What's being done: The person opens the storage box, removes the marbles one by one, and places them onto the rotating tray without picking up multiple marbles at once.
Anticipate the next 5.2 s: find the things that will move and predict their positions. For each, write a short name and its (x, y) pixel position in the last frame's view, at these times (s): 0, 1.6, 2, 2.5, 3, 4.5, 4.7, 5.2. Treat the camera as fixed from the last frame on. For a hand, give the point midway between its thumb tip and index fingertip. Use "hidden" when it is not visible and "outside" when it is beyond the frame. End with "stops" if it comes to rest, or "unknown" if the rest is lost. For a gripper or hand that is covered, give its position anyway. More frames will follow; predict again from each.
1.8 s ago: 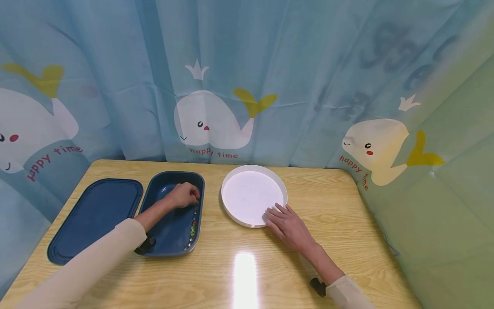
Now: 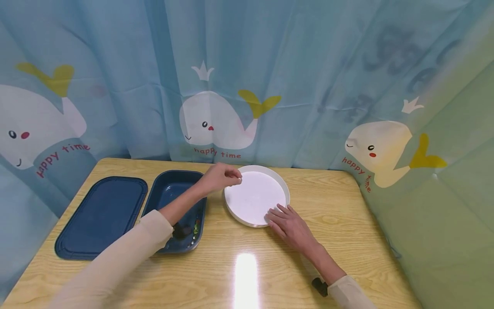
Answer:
green glass marble: (240, 179) (259, 181) (257, 186) (253, 188) hidden (252, 189) stops
left hand: (240, 181) (258, 181) (256, 186) (252, 188) (252, 189) (256, 179) (257, 176) (253, 177)

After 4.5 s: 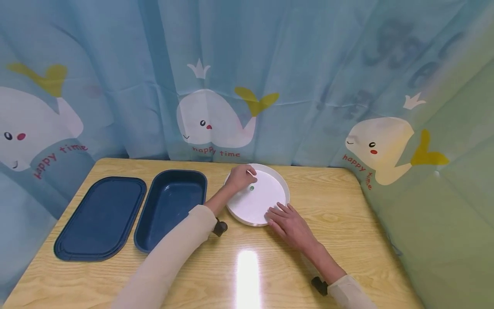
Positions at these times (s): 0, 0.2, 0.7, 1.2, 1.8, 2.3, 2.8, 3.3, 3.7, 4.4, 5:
left hand: (255, 177) (256, 175) (252, 176) (236, 186) (212, 193) (200, 200) (197, 204) (197, 207) (198, 209) (198, 210) (200, 203)

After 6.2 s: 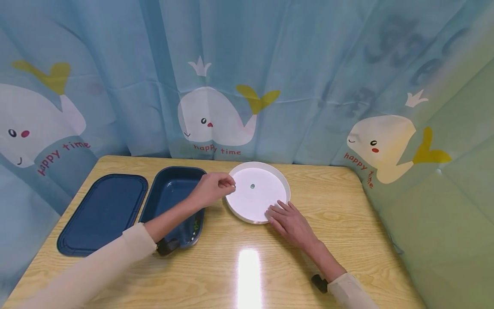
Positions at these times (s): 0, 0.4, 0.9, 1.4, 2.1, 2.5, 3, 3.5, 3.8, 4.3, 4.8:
green glass marble: (234, 187) (245, 184) (253, 183) (255, 181) (255, 179) (255, 178) (255, 179) hidden hidden hidden hidden
left hand: (235, 188) (246, 185) (254, 184) (256, 181) (255, 178) (255, 177) (255, 178) stops

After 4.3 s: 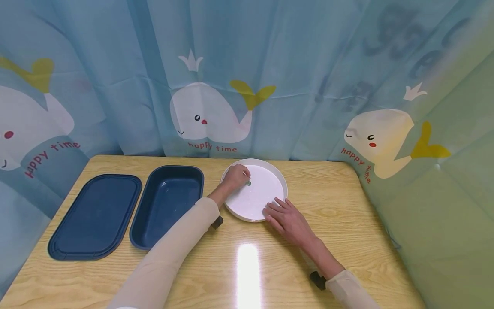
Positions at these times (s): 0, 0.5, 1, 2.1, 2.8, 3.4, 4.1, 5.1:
left hand: (249, 178) (248, 178) (248, 178) (248, 173) (253, 174) (238, 175) (208, 187) (194, 208)

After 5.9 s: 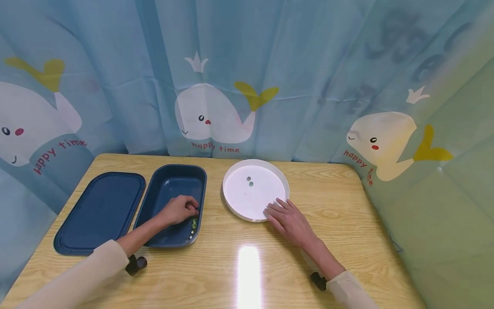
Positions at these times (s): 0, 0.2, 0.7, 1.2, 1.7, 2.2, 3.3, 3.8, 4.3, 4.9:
blue glass marble: hidden hidden hidden hidden (198, 212) (199, 202) (229, 188) (249, 181) (256, 182) (253, 182)
left hand: (196, 212) (197, 213) (197, 213) (197, 213) (198, 212) (199, 201) (230, 189) (250, 182) stops

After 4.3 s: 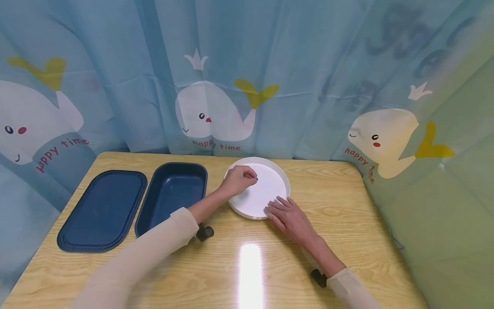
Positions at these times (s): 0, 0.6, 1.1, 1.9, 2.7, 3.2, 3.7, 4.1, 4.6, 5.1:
blue glass marble: (256, 179) (254, 180) (252, 182) hidden hidden hidden (242, 185) stops
left hand: (257, 179) (254, 181) (252, 181) (248, 183) (248, 184) (248, 181) (247, 175) (231, 176) (209, 186) (200, 203)

